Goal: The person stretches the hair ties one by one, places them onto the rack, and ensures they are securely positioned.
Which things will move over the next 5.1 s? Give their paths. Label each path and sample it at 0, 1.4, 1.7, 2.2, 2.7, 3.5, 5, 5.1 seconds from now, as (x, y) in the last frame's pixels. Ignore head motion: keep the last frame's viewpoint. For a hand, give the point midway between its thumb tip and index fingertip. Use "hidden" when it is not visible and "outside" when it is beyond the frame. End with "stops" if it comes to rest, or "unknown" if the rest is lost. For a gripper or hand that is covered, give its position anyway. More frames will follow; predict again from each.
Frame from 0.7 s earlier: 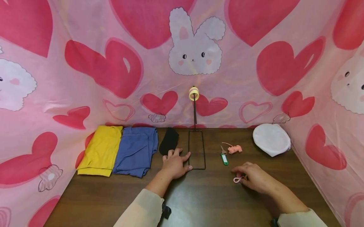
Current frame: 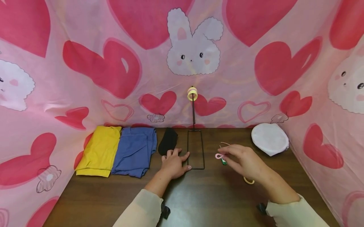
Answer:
pink hair tie: (220, 156) (197, 124) (196, 118) (194, 107) (193, 97) stops
right hand: (221, 157) (200, 126) (199, 121) (196, 110) (195, 101) (203, 116) (231, 161) (233, 164)

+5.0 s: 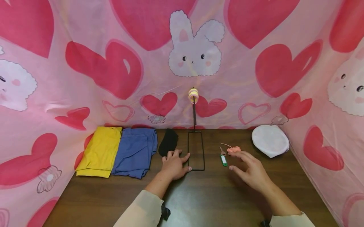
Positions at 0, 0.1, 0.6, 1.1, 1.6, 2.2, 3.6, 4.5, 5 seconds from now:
yellow hair tie: hidden hidden (249, 180) (249, 180) (249, 178) (240, 169) (213, 144) (200, 126) (198, 119)
right hand: (232, 163) (234, 166) (242, 177) (249, 180) (247, 178) (240, 169) (213, 145) (201, 127) (198, 120)

